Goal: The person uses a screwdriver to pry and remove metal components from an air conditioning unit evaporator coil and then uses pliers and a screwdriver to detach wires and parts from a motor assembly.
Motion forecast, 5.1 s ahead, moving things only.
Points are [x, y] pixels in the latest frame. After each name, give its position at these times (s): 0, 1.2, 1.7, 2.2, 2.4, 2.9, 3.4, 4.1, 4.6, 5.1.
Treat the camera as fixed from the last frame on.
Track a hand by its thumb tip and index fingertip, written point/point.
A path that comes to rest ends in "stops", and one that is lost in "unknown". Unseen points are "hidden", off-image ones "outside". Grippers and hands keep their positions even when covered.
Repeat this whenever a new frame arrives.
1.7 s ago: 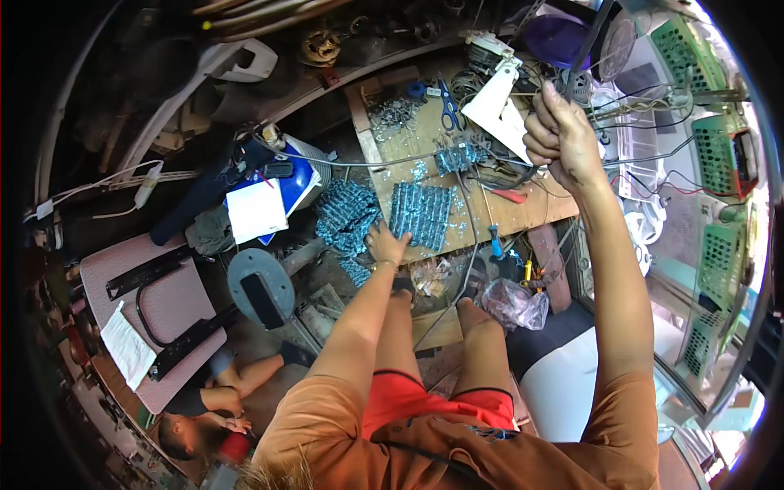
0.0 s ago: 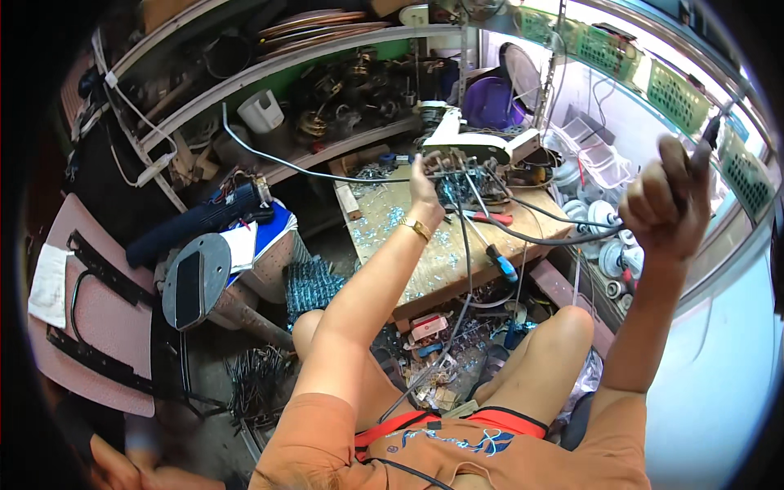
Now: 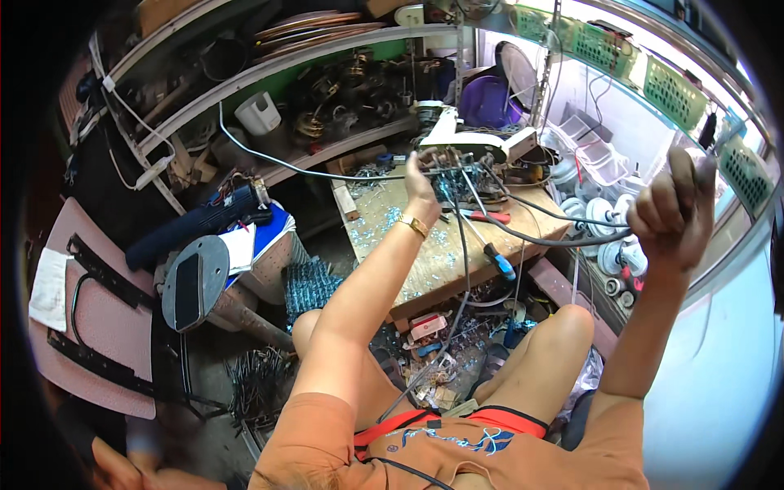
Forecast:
evaporator coil copper tube assembly: [458, 174] [506, 167] [505, 170] [503, 175] [495, 175] [490, 171] [481, 169] [471, 182] [472, 208] [462, 203]
small blue aluminum fin chunk: [452, 187] [491, 187] [494, 185] [491, 191] [486, 193] [485, 190] [488, 199] [487, 210] [496, 241] [479, 237]
left hand: [409, 153]/[436, 149] [452, 137]/[486, 141] [469, 167]/[478, 165] [484, 177]/[475, 173] [471, 180]/[469, 174] [463, 181]/[468, 171] [451, 177]/[471, 166] [457, 197]/[474, 188] [465, 234]/[485, 230] [444, 227]/[453, 224]
right hand: [709, 154]/[690, 200] [522, 241]/[549, 182] [519, 239]/[538, 197] [517, 242]/[534, 203] [515, 246]/[529, 205] [515, 247]/[526, 202] [513, 237]/[520, 193] [519, 232]/[508, 195] [540, 224]/[515, 203] [514, 230]/[509, 210]

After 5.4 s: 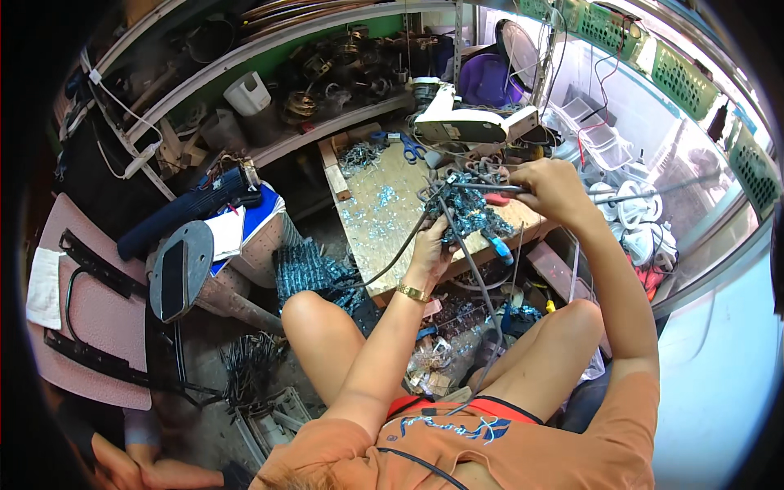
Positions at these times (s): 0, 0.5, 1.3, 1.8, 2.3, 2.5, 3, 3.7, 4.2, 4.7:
evaporator coil copper tube assembly: [456, 190] [439, 194] [402, 167] [433, 168] [474, 147] [471, 157] [456, 169] [468, 143] [431, 162] [443, 194]
small blue aluminum fin chunk: [474, 214] [449, 218] [429, 216] [394, 240] [325, 239] [298, 259] hidden hidden hidden hidden
left hand: [446, 212]/[447, 210] [435, 222]/[433, 214] [409, 222]/[407, 208] [395, 244]/[393, 230] [301, 243]/[306, 245] [275, 254]/[283, 255] [293, 211]/[278, 207] [452, 198]/[447, 171] [423, 189]/[423, 186] [427, 228]/[429, 218]
right hand: [513, 197]/[513, 185] [490, 196]/[493, 180] [455, 190]/[454, 177] [486, 193]/[481, 177] [529, 195]/[521, 169] [527, 203]/[522, 180] [504, 210]/[508, 191] [502, 216]/[497, 185] [509, 203]/[502, 201] [493, 259]/[493, 240]

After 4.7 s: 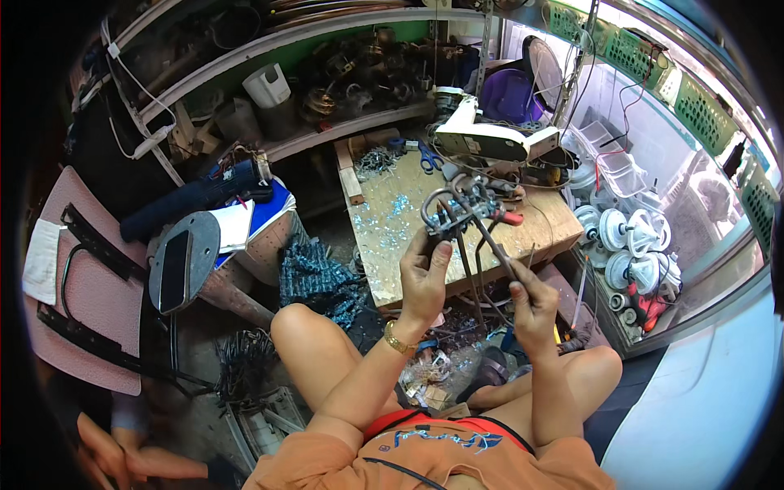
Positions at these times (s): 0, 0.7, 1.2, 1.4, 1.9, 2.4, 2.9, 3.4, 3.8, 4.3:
evaporator coil copper tube assembly: [463, 211] [470, 254] [442, 268] [468, 275] [472, 263] [441, 249] [424, 277] [437, 284] stops
left hand: [445, 245]/[447, 233] [441, 270]/[449, 255] [436, 285]/[427, 253] [469, 302]/[460, 262] [458, 275]/[433, 232] [444, 249]/[440, 236] [403, 259]/[410, 239] [441, 296]/[405, 247] [430, 292]/[410, 250] [405, 273]/[385, 248]
right hand: [508, 282]/[508, 262] [537, 291]/[540, 277] [517, 302]/[493, 282] [531, 304]/[510, 286] [524, 293]/[535, 287] [494, 263]/[499, 254] [499, 289]/[504, 282] [493, 287]/[495, 278] [484, 297]/[489, 292] [499, 294]/[506, 291]

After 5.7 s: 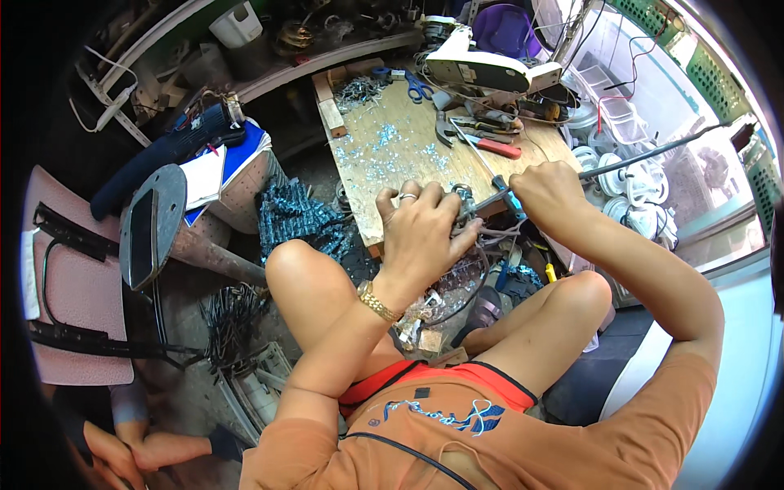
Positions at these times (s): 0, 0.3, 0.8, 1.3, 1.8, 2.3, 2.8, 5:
evaporator coil copper tube assembly: [463, 214] [430, 199] [426, 199] [427, 191] [424, 184] [466, 226] [471, 232] [467, 244]
left hand: [472, 224]/[448, 210] [424, 211]/[412, 201] [427, 206]/[416, 201] [440, 202]/[423, 193] [423, 204]/[407, 188] [464, 222]/[462, 207] [472, 240]/[466, 228] [475, 260]/[448, 214]
right hand: [525, 193]/[525, 189] [508, 197]/[511, 192] [510, 184]/[516, 177] [498, 142]/[501, 140] [512, 159]/[518, 154] [503, 224]/[520, 230] [533, 245]/[545, 256] [500, 259]/[502, 261]

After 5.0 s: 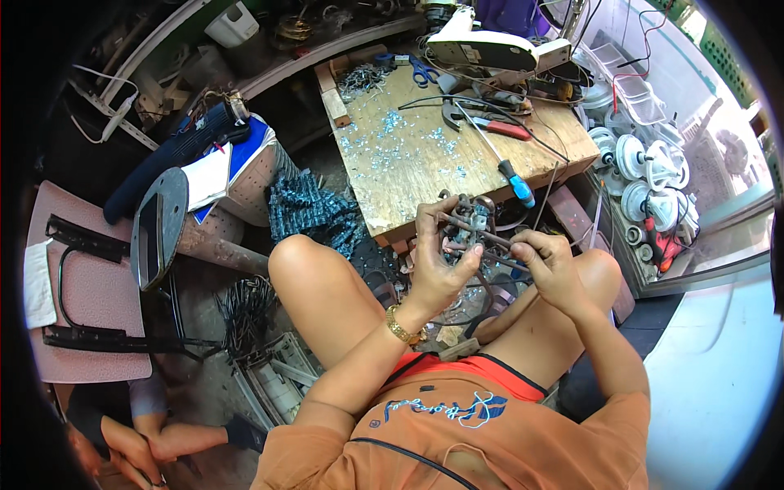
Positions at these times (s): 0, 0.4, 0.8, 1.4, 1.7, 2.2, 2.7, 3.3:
evaporator coil copper tube assembly: [472, 233] [468, 231] [472, 238] [457, 229] [413, 227] [401, 224] [412, 215] [439, 220]
left hand: [480, 250]/[451, 202] [480, 251]/[453, 205] [479, 260]/[459, 208] [432, 220]/[445, 211] [358, 207]/[381, 200] [397, 235]/[386, 196] [390, 207]/[396, 184] [422, 218]/[433, 198]
right hand: [507, 249]/[510, 251] [505, 253]/[510, 253] [510, 244]/[515, 272] [490, 278]/[509, 250] [467, 264]/[474, 255] [451, 259]/[452, 248] [489, 268]/[485, 268] [490, 259]/[486, 246]

